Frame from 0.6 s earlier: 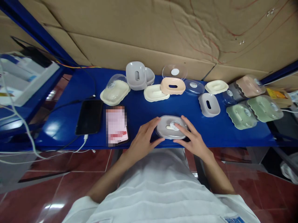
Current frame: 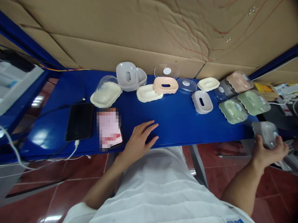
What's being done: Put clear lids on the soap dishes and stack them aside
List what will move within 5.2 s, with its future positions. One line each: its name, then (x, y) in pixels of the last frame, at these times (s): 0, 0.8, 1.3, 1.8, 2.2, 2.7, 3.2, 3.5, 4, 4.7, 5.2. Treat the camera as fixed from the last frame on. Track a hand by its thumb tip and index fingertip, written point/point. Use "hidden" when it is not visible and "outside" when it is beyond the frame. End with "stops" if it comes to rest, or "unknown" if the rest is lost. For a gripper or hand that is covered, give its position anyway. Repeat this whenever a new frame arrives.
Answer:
grey soap dish with cream base: (265, 135) (249, 134) (226, 112) (191, 100) (187, 97) (184, 93) (217, 84) (213, 86) stops
clear lid with sticker: (267, 132) (251, 132) (227, 109) (193, 97) (188, 95) (185, 90) (218, 82) (214, 83) stops
grey slotted soap dish: (202, 102) (202, 102) (202, 102) (178, 104) (167, 109) (167, 109) (167, 109) (167, 109) (167, 109) (165, 107) (160, 113)
cream soap dish base: (208, 84) (208, 84) (208, 84) (208, 84) (205, 84) (198, 87) (198, 87) (198, 87) (188, 95) (171, 116) (161, 124)
left hand: (156, 136)/(158, 125) (156, 137)/(158, 129) (156, 137)/(158, 129) (156, 137)/(158, 130) (156, 137)/(159, 130) (156, 137)/(159, 130) (156, 137)/(159, 130) (156, 137)/(159, 130) (155, 135)/(159, 122) (167, 119)/(169, 115) (158, 124)/(164, 117)
right hand: (252, 136)/(279, 132) (240, 137)/(259, 134) (216, 122)/(232, 112) (202, 105)/(203, 94) (202, 89)/(203, 88) (188, 99)/(191, 88) (214, 87)/(222, 78) (213, 89)/(219, 83) (183, 101)/(180, 97) (180, 103)/(175, 92) (166, 125)/(161, 116)

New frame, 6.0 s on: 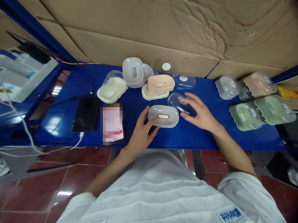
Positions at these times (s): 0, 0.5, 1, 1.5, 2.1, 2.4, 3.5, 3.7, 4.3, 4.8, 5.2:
grey slotted soap dish: (163, 116) (162, 116) (227, 85) (236, 82) stops
clear lid with sticker: (182, 105) (162, 114) (229, 80) (237, 78) stops
peach slotted soap dish: (161, 84) (161, 84) (161, 84) (161, 84) (163, 100) (178, 103) (160, 116) (160, 117) (163, 121) stops
cream soap dish base: (155, 94) (155, 94) (155, 94) (155, 94) (152, 105) (162, 116) (163, 126) (163, 128) (165, 131) (161, 130) (164, 129)
clear lid with sticker: (165, 67) (165, 67) (165, 67) (165, 67) (165, 67) (165, 67) (163, 70) (166, 86) (171, 101) (161, 116) (163, 116)
left hand: (157, 127)/(159, 118) (159, 126)/(153, 109) (157, 127)/(156, 111) (158, 128)/(160, 119) (157, 126)/(158, 113) (158, 128)/(161, 118) (157, 128)/(159, 123) (156, 129)/(158, 125) (157, 131)/(157, 120) (156, 130)/(156, 114) (157, 130)/(156, 113)
right hand: (182, 114)/(179, 100) (166, 128)/(157, 118) (219, 92)/(226, 79) (226, 82)/(237, 71) (164, 112)/(158, 105) (179, 113)/(176, 105) (173, 73)/(172, 62) (178, 92)/(171, 88) (176, 113)/(173, 99) (169, 131)/(160, 121) (172, 131)/(165, 120)

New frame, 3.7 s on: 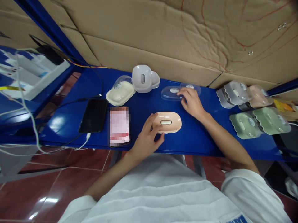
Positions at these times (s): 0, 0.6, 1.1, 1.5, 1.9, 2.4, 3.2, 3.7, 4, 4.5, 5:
peach slotted soap dish: (167, 122) (170, 125) (167, 124) (170, 124) (265, 125) (251, 118) stops
clear lid with sticker: (173, 93) (178, 107) (168, 121) (171, 121) (269, 121) (254, 115) stops
clear lid with sticker: (122, 83) (122, 83) (122, 83) (122, 83) (122, 83) (122, 83) (122, 83) (122, 79) (142, 91) (161, 119) (169, 109)
cream soap dish base: (121, 94) (121, 94) (121, 94) (121, 94) (121, 94) (121, 94) (121, 94) (121, 94) (121, 94) (121, 94) (139, 98)
grey slotted soap dish: (155, 79) (155, 79) (155, 79) (155, 79) (155, 79) (155, 79) (155, 79) (155, 79) (158, 81) (183, 97) (183, 97)
clear lid with sticker: (191, 89) (191, 89) (191, 89) (191, 89) (191, 89) (191, 89) (191, 91) (199, 99) stops
left hand: (162, 133)/(164, 129) (163, 135)/(164, 124) (162, 134)/(163, 118) (162, 134)/(163, 118) (163, 133)/(166, 123) (163, 134)/(167, 126) (146, 109)/(147, 99) (131, 79)/(119, 74) (140, 101)/(143, 90) (151, 116)/(155, 108) (135, 107)/(139, 104)
right hand: (183, 99)/(177, 94) (181, 118)/(179, 105) (173, 136)/(167, 125) (177, 136)/(171, 125) (248, 133)/(274, 122) (243, 125)/(261, 116) (180, 95)/(179, 84) (165, 99)/(159, 85) (152, 94)/(146, 87) (173, 118)/(167, 110) (175, 119)/(174, 109)

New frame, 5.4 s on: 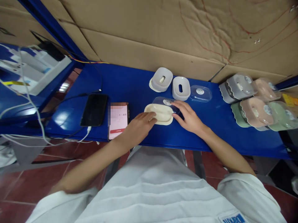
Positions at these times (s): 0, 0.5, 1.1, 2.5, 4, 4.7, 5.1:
clear lid with sticker: (165, 104) (164, 104) (164, 104) (163, 124) (176, 128) (218, 92) (218, 92)
cream soap dish base: (159, 114) (162, 129) (164, 135) (158, 135) (171, 141) hidden hidden
grey slotted soap dish: (181, 88) (181, 88) (164, 124) (161, 127) (175, 132) (216, 95) (216, 95)
grey slotted soap dish: (162, 79) (162, 79) (162, 79) (162, 79) (162, 79) (162, 77) (174, 93)
cream soap dish base: (154, 87) (154, 87) (154, 87) (154, 87) (154, 87) (154, 87) (159, 99)
clear lid with sticker: (200, 94) (200, 94) (200, 94) (200, 94) (200, 94) (200, 94) (160, 119)
left hand: (147, 122)/(156, 122) (156, 139)/(161, 139) (157, 137)/(160, 132) (158, 137)/(157, 119) (162, 140)/(160, 120) (160, 138)/(164, 126) (160, 136)/(163, 127)
right hand: (174, 114)/(171, 103) (183, 98)/(180, 94) (174, 141)/(168, 132) (173, 138)/(166, 128) (181, 143)/(176, 126) (170, 90)/(162, 82) (172, 102)/(170, 95)

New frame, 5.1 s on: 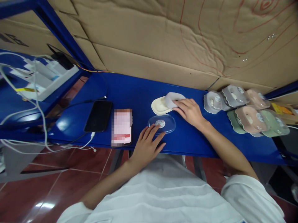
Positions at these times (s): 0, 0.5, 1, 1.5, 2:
grey slotted soap dish: (175, 100) (183, 90) (184, 90) (173, 131) (171, 136)
cream soap dish base: (161, 106) (175, 109) (181, 128) (173, 142) (173, 147)
clear lid with sticker: (162, 125) (155, 125) (154, 113) stops
left hand: (162, 141)/(165, 133) (153, 137)/(159, 130) (169, 141)/(177, 137) (166, 143)/(171, 135) (164, 146)/(167, 141)
right hand: (173, 109)/(171, 102) (182, 119)/(178, 116) (187, 101)/(186, 93) (176, 146)/(171, 138) (167, 118)/(159, 109)

